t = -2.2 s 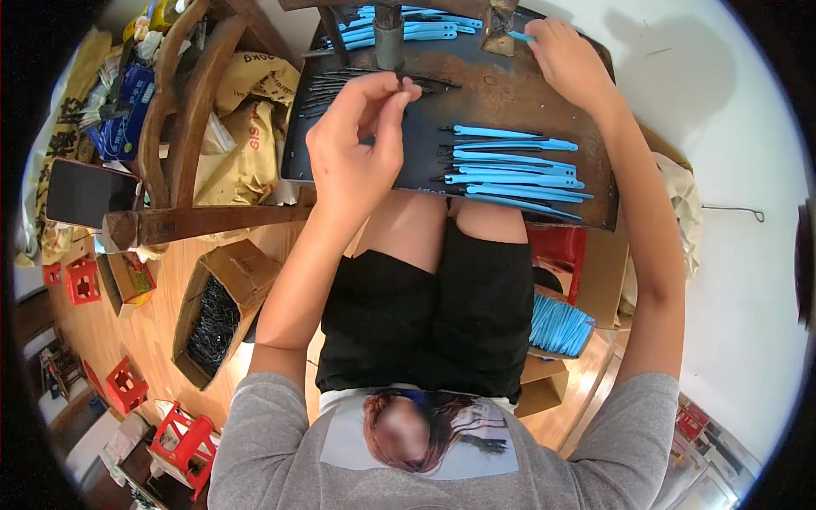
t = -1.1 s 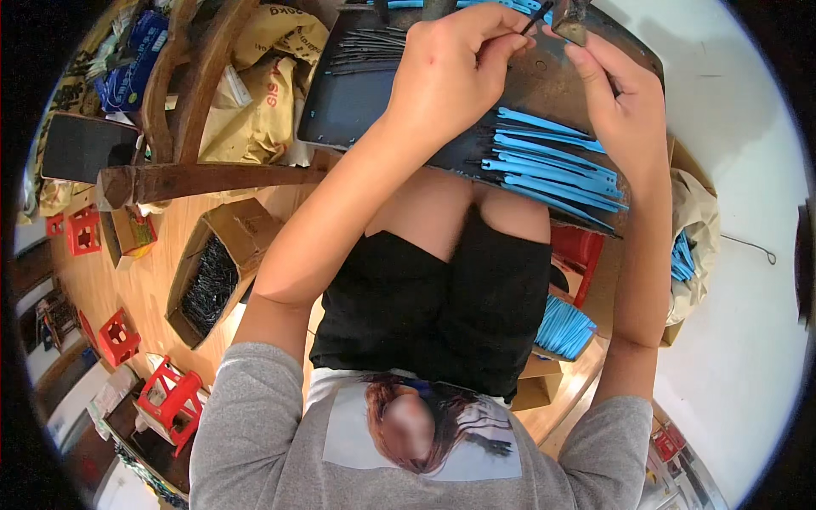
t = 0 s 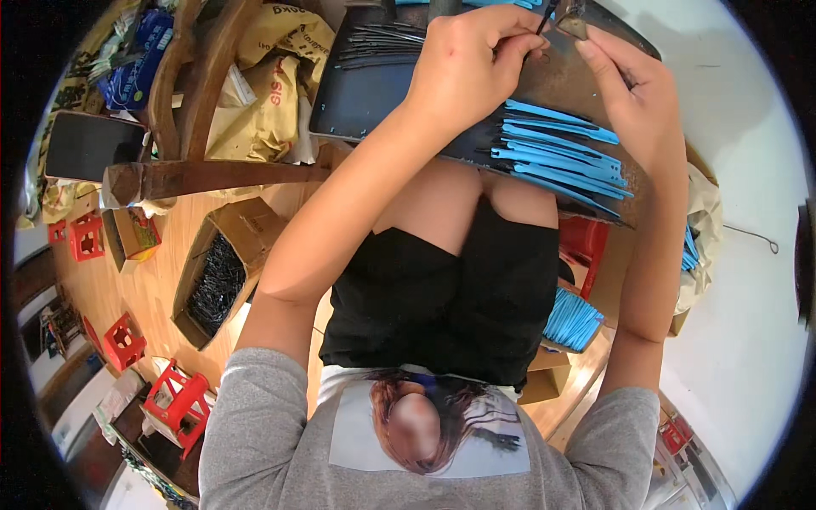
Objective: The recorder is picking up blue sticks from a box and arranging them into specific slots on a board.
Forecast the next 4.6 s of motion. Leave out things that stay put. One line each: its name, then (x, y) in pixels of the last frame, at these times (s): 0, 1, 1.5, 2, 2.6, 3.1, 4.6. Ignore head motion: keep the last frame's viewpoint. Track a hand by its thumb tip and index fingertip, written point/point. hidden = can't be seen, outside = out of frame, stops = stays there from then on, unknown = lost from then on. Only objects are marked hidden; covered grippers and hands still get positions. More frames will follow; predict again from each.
bundle of blue plastic sticks: hidden hidden hidden hidden (465, 370) (467, 374) (667, 57)
left hand: (542, 32)/(544, 22) (406, 57)/(419, 50) outside outside outside (415, 20)/(462, 19) (341, 120)/(368, 120)
right hand: (595, 67)/(593, 54) (604, 315)/(615, 306) (503, 394)/(506, 392) (449, 373)/(459, 386) (458, 359)/(461, 376) (457, 364)/(458, 378) (613, 34)/(623, 43)

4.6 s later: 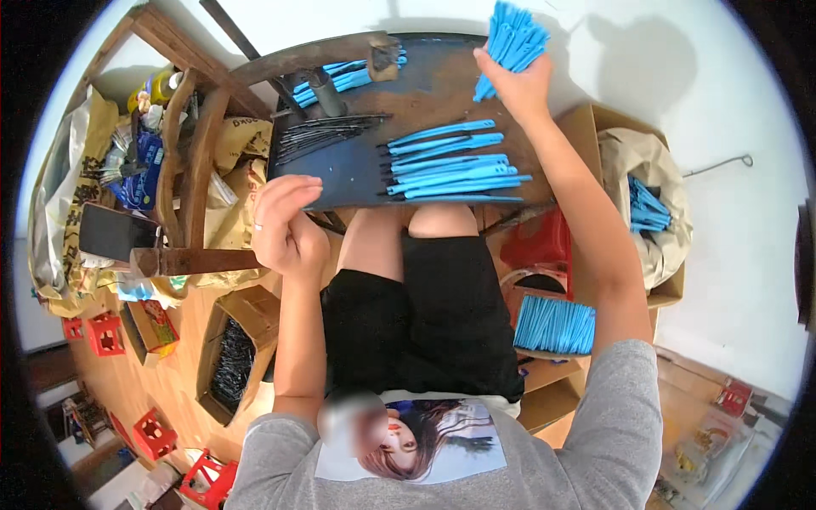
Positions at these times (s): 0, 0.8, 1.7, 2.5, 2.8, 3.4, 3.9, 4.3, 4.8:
bundle of blue plastic sticks: (509, 48) (462, 70) (451, 60) stops
blue plastic stick: hidden hidden (475, 76) (424, 82) (424, 84) (432, 84) (430, 82) (429, 84) (421, 98)
thin black stick: hidden hidden (381, 88) (392, 76) (396, 76) (407, 73) (407, 74) (406, 74) (401, 96)
left hand: (300, 204)/(316, 199) (322, 171)/(338, 155) (374, 114)/(377, 104) (403, 101)/(402, 92) (406, 96)/(406, 90) (410, 96)/(409, 88) (410, 96)/(409, 90) (408, 94)/(408, 89) (414, 107)/(414, 104)
right hand: (492, 56)/(506, 59) (460, 99)/(456, 52) (476, 84)/(472, 74) (433, 91)/(432, 81) (438, 89)/(440, 79) (443, 90)/(448, 81) (441, 88)/(445, 72) (443, 87)/(443, 70) (426, 107)/(420, 88)

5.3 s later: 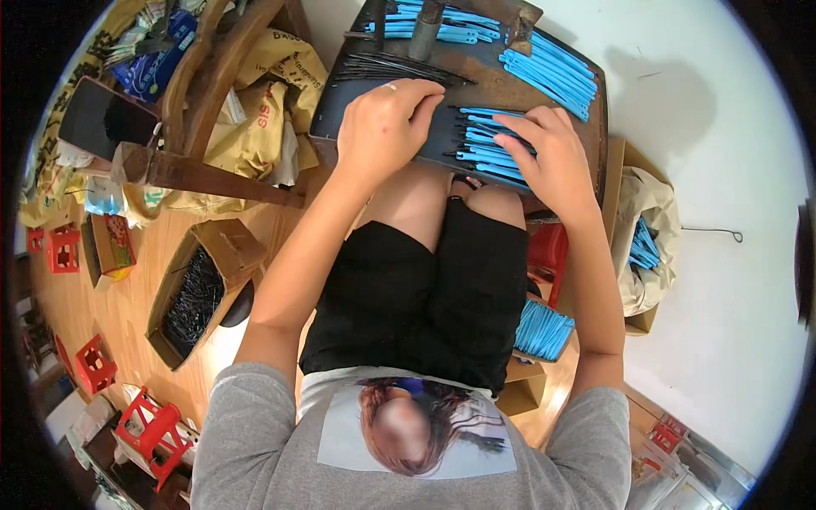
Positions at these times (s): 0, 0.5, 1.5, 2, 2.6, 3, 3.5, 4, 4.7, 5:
blue plastic stick: hidden hidden (527, 74) (528, 86) (521, 68) (520, 68) (521, 71) (524, 74) (509, 101) (491, 118)
thin black stick: hidden hidden hidden (425, 68) (487, 58) (485, 70) (489, 72) (494, 67) (488, 98) hidden
left hand: (443, 107)/(443, 99) (445, 101)/(452, 94) (412, 85)/(422, 72) (420, 67)/(417, 57) (502, 78)/(489, 65) (490, 49)/(476, 44) (496, 51)/(479, 45) (512, 84)/(500, 74) (499, 116)/(491, 109) (416, 108)/(423, 93)
right hand: (516, 144)/(513, 124) (553, 91)/(552, 74) (538, 85)/(532, 65) (535, 99)/(528, 78) (534, 87)/(532, 65) (535, 88)/(536, 69) (544, 90)/(543, 73) (540, 84)/(541, 65) (527, 122)/(517, 100) (525, 147)/(516, 123)

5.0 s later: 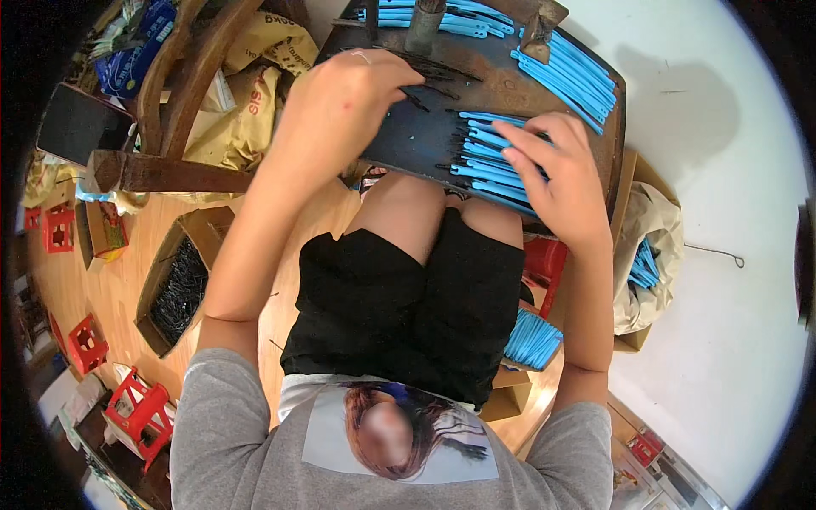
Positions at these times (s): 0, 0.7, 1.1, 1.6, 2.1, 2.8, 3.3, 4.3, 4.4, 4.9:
blue plastic stick: hidden (566, 72) (535, 64) (532, 64) (538, 66) (501, 111) hidden hidden hidden hidden
thin black stick: (413, 98) (438, 37) (500, 36) (511, 42) (514, 44) hidden hidden hidden hidden hidden
left hand: (410, 102)/(419, 86) (418, 62)/(428, 45) (500, 69)/(498, 53) (510, 79)/(503, 62) (510, 76)/(504, 65) (411, 104)/(419, 96) unknown
right hand: (530, 154)/(522, 126) (568, 85)/(571, 71) (544, 84)/(544, 69) (547, 79)/(543, 63) (554, 80)/(549, 59) (543, 131)/(540, 110) (609, 118)/(612, 110) (607, 127)/(607, 118) stops

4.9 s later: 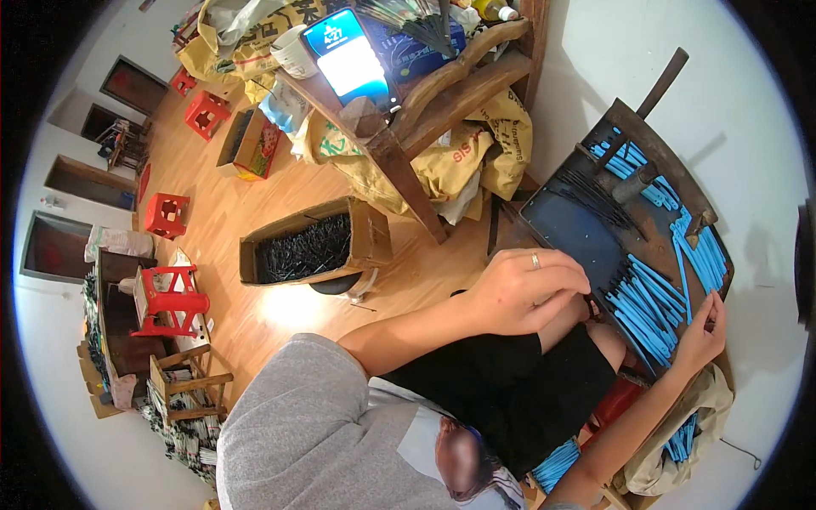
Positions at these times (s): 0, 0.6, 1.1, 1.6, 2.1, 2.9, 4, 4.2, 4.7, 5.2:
blue plastic stick: (683, 280) (683, 280) (682, 268) (715, 304) (709, 313) (686, 237) (650, 263) (654, 286) stops
thin black stick: hidden hidden hidden (666, 204) (675, 210) (681, 215) (628, 248) hidden hidden hidden
left hand: (576, 303)/(588, 299) (588, 222)/(606, 218) (591, 229)/(605, 226) (656, 226)/(659, 215) (665, 233)/(667, 216) (670, 243)/(672, 231) (622, 250)/(628, 242) (591, 220)/(600, 213) (590, 210)/(599, 206) (655, 215)/(658, 203)
right hand: (716, 307)/(718, 299) (699, 297)/(710, 279) (691, 320)/(698, 291) (735, 331)/(744, 313) (715, 300)/(720, 284) (690, 249)/(692, 233) (647, 287)/(657, 275) (678, 272)/(687, 256) (695, 245)/(701, 235) (708, 244)/(713, 236)

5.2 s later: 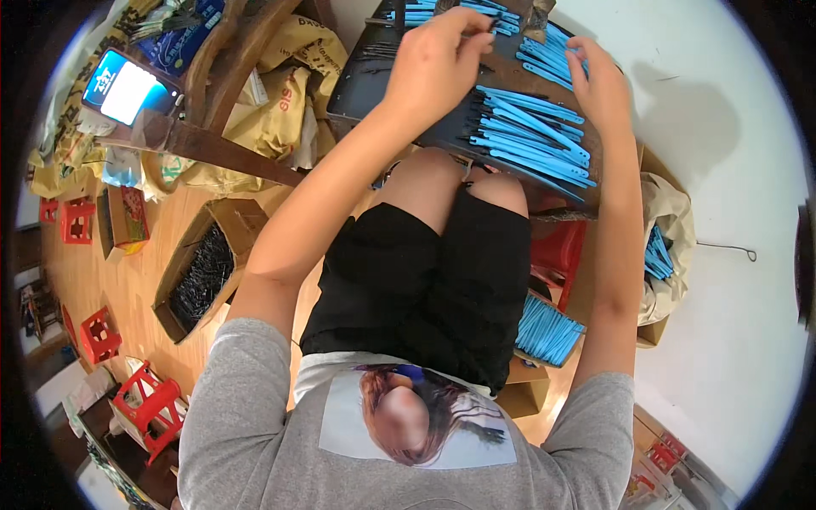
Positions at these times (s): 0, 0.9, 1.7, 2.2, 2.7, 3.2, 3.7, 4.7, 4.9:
blue plastic stick: (574, 59) (550, 59) (556, 60) (549, 64) (511, 100) hidden hidden hidden hidden
thin black stick: (491, 28) (531, 34) (534, 33) (530, 41) hidden hidden hidden hidden hidden
blue plastic stick: hidden hidden hidden hidden hidden (561, 67) (578, 75) (554, 56) (549, 53)
thin black stick: hidden hidden hidden hidden hidden hidden (461, 33) (530, 34) (526, 33)
left hand: (494, 53)/(492, 42) (532, 65)/(528, 49) (522, 37)/(518, 32) (533, 72)/(527, 64) (455, 95)/(466, 81) (422, 88)/(429, 79) (444, 48)/(449, 35) (521, 29)/(518, 26) (520, 26)/(514, 24)
right hand: (575, 62)/(578, 54) (565, 77)/(564, 59) (573, 71)/(572, 56) (564, 78)/(563, 62) (541, 134)/(536, 113) (568, 75)/(566, 63) (574, 79)/(575, 63) stops

